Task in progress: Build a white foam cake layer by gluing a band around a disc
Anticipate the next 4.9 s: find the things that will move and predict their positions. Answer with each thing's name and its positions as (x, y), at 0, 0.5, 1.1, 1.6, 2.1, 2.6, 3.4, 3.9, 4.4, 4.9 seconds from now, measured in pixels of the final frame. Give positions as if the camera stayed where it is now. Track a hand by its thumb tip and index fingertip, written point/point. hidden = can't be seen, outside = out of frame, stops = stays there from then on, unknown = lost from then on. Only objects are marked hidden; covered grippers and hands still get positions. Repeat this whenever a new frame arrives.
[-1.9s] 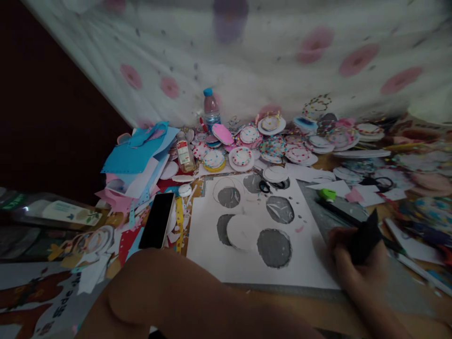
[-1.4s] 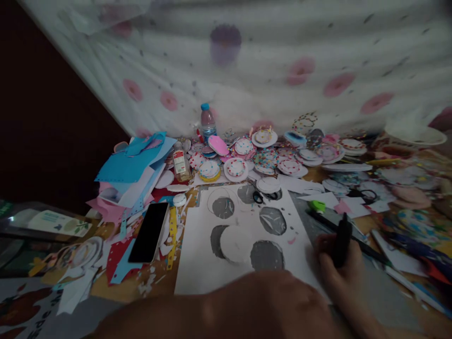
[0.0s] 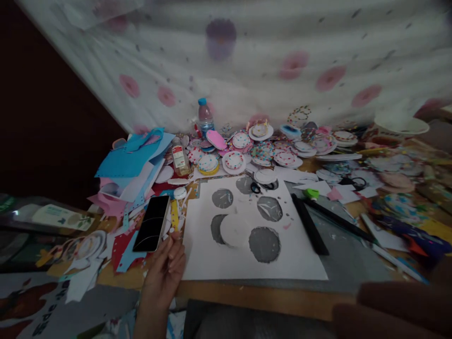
thin white foam strip: (154, 227) (210, 235) (257, 281) (271, 269) (285, 258) (273, 272) (250, 248) (268, 249) (282, 256) (272, 242)
left hand: (176, 242)/(178, 237) (218, 246)/(228, 248) (257, 265)/(262, 284) (242, 248)/(241, 229) (216, 217)/(221, 234) (231, 229)/(233, 217) (244, 255)/(243, 238) (255, 301)/(255, 236) (279, 338)/(263, 243) (282, 329)/(259, 240)

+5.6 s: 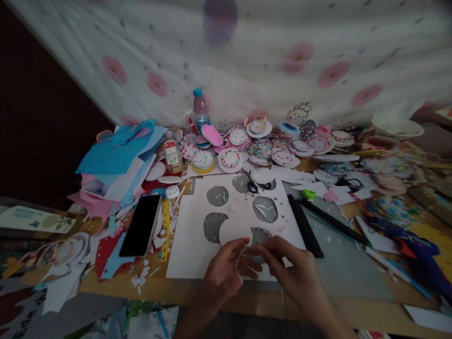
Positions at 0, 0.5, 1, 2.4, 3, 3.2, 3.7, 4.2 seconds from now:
white foam disc stack: (235, 233) (235, 233) (235, 233) (240, 216) (235, 202) (235, 202) (237, 208) (240, 212)
thin white foam strip: (246, 250) (256, 246) (252, 237) (244, 206) (242, 210) (243, 211) (244, 220) (247, 223)
left hand: (239, 278)/(250, 240) (241, 273)/(257, 246) (220, 243)/(247, 233) (230, 198)/(243, 203) (233, 203)/(233, 193) (232, 203)/(233, 194) (234, 210)/(237, 198) (235, 224)/(238, 191)
right hand: (257, 248)/(259, 257) (258, 245)/(259, 258) (257, 235)/(261, 248) (261, 202)/(263, 218) (258, 205)/(258, 206) (254, 206)/(252, 203) (251, 212)/(252, 209) (253, 215)/(251, 214)

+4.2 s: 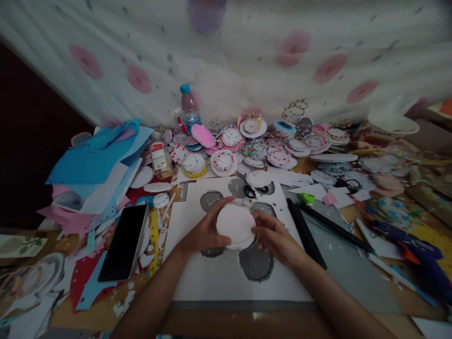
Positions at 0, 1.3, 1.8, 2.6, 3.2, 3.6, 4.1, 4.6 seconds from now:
white foam disc stack: (236, 226) (237, 228) (240, 235) (238, 234) (241, 255) (244, 259) (238, 236) (235, 228)
thin white foam strip: (244, 239) (253, 247) (236, 232) (240, 218) (238, 231) (242, 235) (239, 224) (236, 216)
left hand: (232, 243)/(234, 200) (237, 249)/(239, 204) (225, 228)/(240, 211) (228, 222)/(239, 215) (222, 220)/(236, 219) (237, 239)/(239, 235) (235, 221)/(229, 220) (225, 215)/(219, 216)
right hand: (251, 229)/(249, 226) (250, 226)/(250, 224) (252, 228)/(248, 225) (251, 230)/(250, 226) (252, 240)/(247, 235) (245, 237)/(245, 232) (249, 227)/(249, 216) (249, 224)/(249, 218)

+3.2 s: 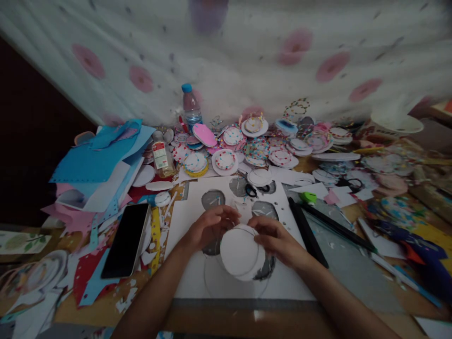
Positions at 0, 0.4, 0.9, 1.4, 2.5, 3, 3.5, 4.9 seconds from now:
white foam disc stack: (242, 252) (245, 256) (239, 234) (236, 226) (248, 248) (240, 249) (240, 251) (237, 250)
thin white foam strip: (239, 229) (243, 233) (240, 221) (237, 213) (241, 232) (243, 228) (238, 229) (236, 229)
left hand: (223, 218)/(237, 216) (238, 236)/(239, 233) (235, 218)/(229, 218) (225, 213)/(220, 214) (228, 276)/(237, 252) (233, 286)/(244, 262) (229, 282)/(242, 258) (226, 288)/(238, 261)
right hand: (252, 237)/(248, 233) (246, 234)/(246, 230) (249, 225)/(250, 214) (250, 222)/(249, 216) (254, 245)/(259, 252) (253, 240)/(248, 230) (254, 241)/(246, 236) (248, 244)/(243, 236)

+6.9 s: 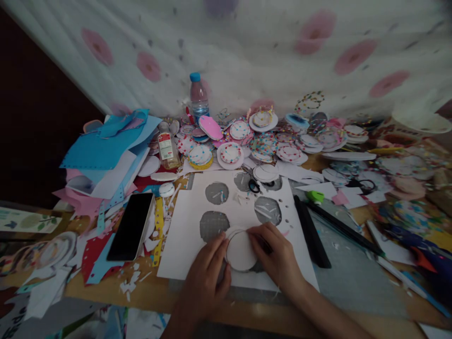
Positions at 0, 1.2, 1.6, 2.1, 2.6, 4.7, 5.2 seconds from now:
left hand: (224, 265)/(230, 241) (233, 268)/(227, 238) (232, 268)/(226, 238) (233, 271)/(227, 239) (233, 268)/(227, 238) (229, 266)/(227, 240) (229, 262)/(227, 235)
right hand: (253, 237)/(247, 235) (263, 229)/(259, 230) (261, 230)/(257, 236) (255, 242)/(251, 243) (254, 248)/(246, 248) unknown

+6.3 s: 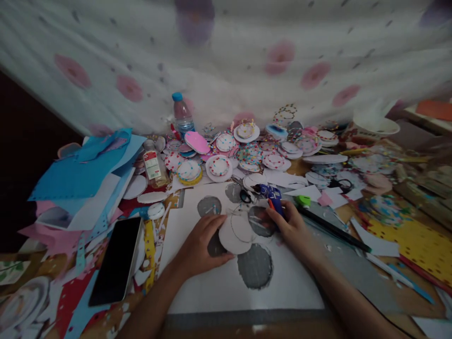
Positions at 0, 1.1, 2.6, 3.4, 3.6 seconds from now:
blue hot glue gun: (270, 197) (266, 205) (260, 209) stops
left hand: (230, 255)/(228, 218) (238, 259)/(228, 222) (216, 225)/(222, 216) (241, 258)/(229, 220) (237, 253)/(228, 224)
right hand: (266, 207)/(271, 205) (263, 212)/(265, 211) (257, 216)/(262, 216) stops

